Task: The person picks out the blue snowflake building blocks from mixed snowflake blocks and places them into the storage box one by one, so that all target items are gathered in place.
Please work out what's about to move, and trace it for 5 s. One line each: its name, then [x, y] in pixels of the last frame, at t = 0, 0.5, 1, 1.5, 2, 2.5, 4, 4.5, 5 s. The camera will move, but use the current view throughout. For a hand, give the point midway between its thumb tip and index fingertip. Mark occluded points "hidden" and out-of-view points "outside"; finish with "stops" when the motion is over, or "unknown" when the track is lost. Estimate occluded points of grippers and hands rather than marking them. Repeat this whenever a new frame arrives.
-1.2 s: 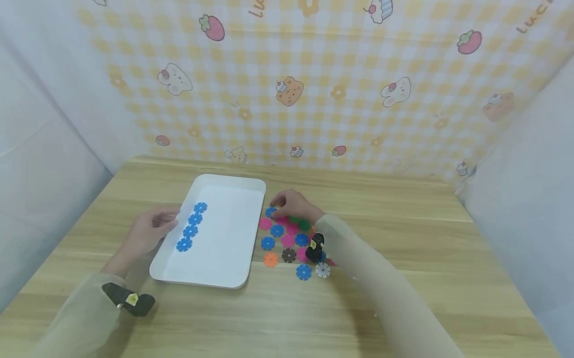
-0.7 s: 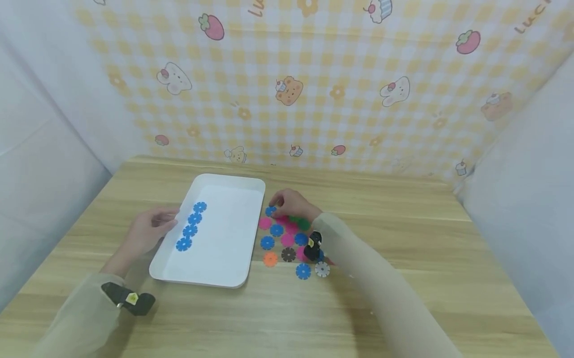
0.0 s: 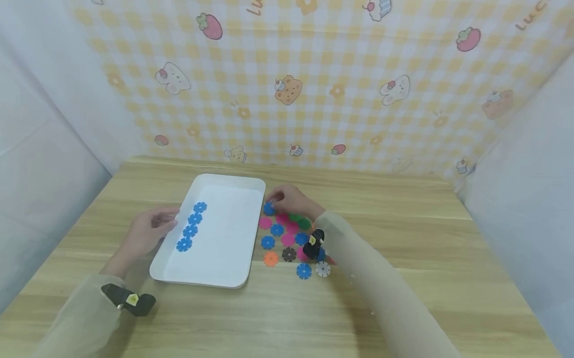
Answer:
blue snowflake block: [269, 209] [257, 198] [225, 192] [210, 197] stops
right hand: [265, 204] [253, 194] [221, 188] [208, 193] [206, 195] [205, 194] [237, 202] [265, 219] [270, 230]

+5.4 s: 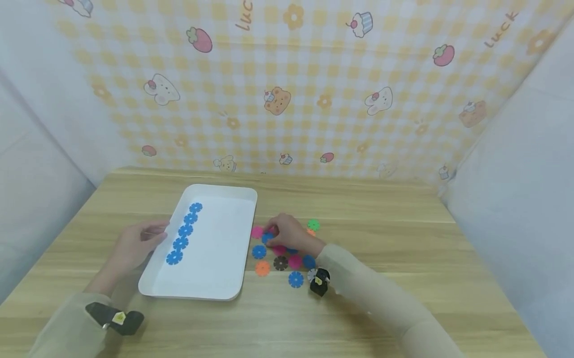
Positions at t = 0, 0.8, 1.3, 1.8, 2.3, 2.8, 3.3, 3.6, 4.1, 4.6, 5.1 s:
blue snowflake block: [267, 239] [267, 238] [263, 236] [238, 233] [199, 232] [195, 252] [192, 258] stops
right hand: [261, 240] [260, 241] [258, 231] [232, 228] [190, 227] [187, 245] [183, 251] [184, 250] [184, 246] [207, 222] [242, 233]

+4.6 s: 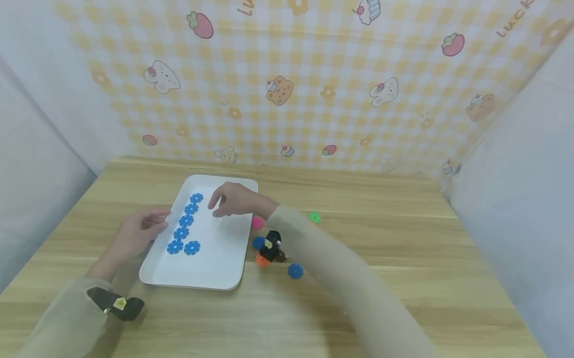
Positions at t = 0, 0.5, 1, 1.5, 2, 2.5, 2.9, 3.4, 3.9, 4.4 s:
blue snowflake block: [258, 244] [258, 244] [258, 244] [259, 243] [260, 243] [259, 243] [239, 232] [195, 218] [191, 228] [197, 231]
right hand: [207, 214] [242, 225] [256, 243] [256, 244] [257, 245] [255, 239] [235, 227] [191, 214] [187, 224] [192, 225]

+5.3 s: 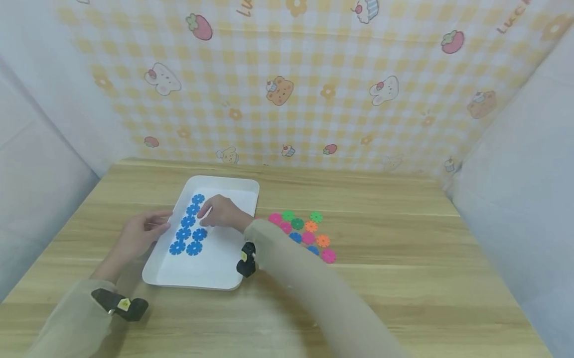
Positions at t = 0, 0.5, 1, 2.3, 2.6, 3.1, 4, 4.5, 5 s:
blue snowflake block: [296, 237] [296, 237] [296, 237] [295, 238] [294, 238] [295, 237] [290, 237] [248, 226] [210, 208]
right hand: [194, 223] [221, 218] [264, 234] [291, 240] [291, 239] [292, 239] [284, 232] [242, 221] [204, 202]

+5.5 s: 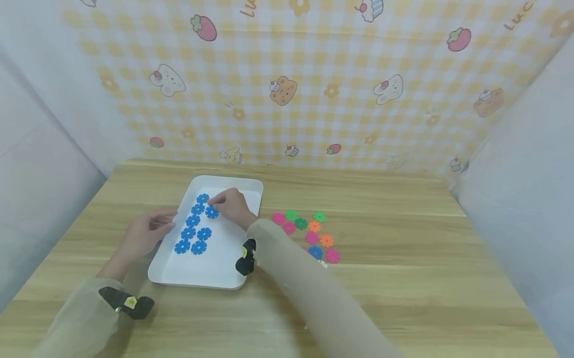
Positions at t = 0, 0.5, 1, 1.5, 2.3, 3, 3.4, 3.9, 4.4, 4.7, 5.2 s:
right hand: [205, 206] [204, 213] [205, 211] [211, 202] [265, 214] [303, 241] [312, 252] [314, 253] stops

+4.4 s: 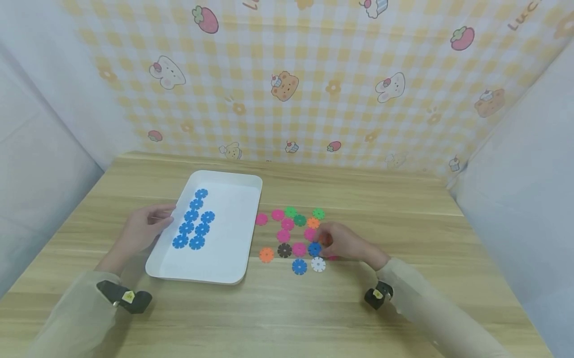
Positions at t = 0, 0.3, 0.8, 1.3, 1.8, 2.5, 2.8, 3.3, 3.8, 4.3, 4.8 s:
blue snowflake block: [315, 249] [315, 249] [315, 249] [311, 249] [296, 240] [223, 206] [205, 204] [210, 201] stops
right hand: [314, 251] [315, 251] [315, 251] [309, 245] [293, 235] [220, 202] [202, 197] [207, 197] stops

